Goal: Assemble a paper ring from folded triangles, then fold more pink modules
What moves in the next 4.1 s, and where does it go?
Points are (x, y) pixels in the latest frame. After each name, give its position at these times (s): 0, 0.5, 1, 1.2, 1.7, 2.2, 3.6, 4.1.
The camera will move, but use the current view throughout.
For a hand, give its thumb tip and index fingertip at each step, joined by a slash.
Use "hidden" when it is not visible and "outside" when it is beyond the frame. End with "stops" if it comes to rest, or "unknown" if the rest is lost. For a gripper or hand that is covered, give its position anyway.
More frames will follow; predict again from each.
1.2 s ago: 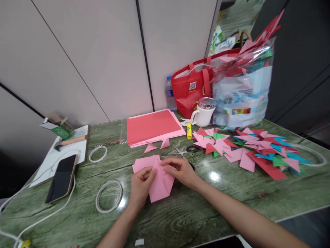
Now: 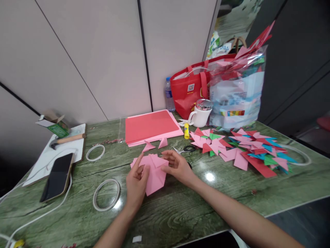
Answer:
partly folded pink paper square: (154, 173) (159, 179) (162, 182) (163, 182) (164, 184) (163, 185) (161, 184) (162, 181)
left hand: (151, 167)/(144, 155) (156, 168)/(148, 155) (158, 172)/(156, 159) (159, 172)/(157, 161) (161, 174)/(160, 166) (163, 176)/(161, 169) (156, 169)/(158, 167) (158, 171)/(158, 163)
right hand: (162, 167)/(162, 156) (161, 167)/(159, 159) (161, 168)/(163, 166) (162, 168)/(162, 166) (162, 169)/(161, 167) (162, 170)/(161, 168) (163, 175)/(163, 171) (162, 175)/(162, 169)

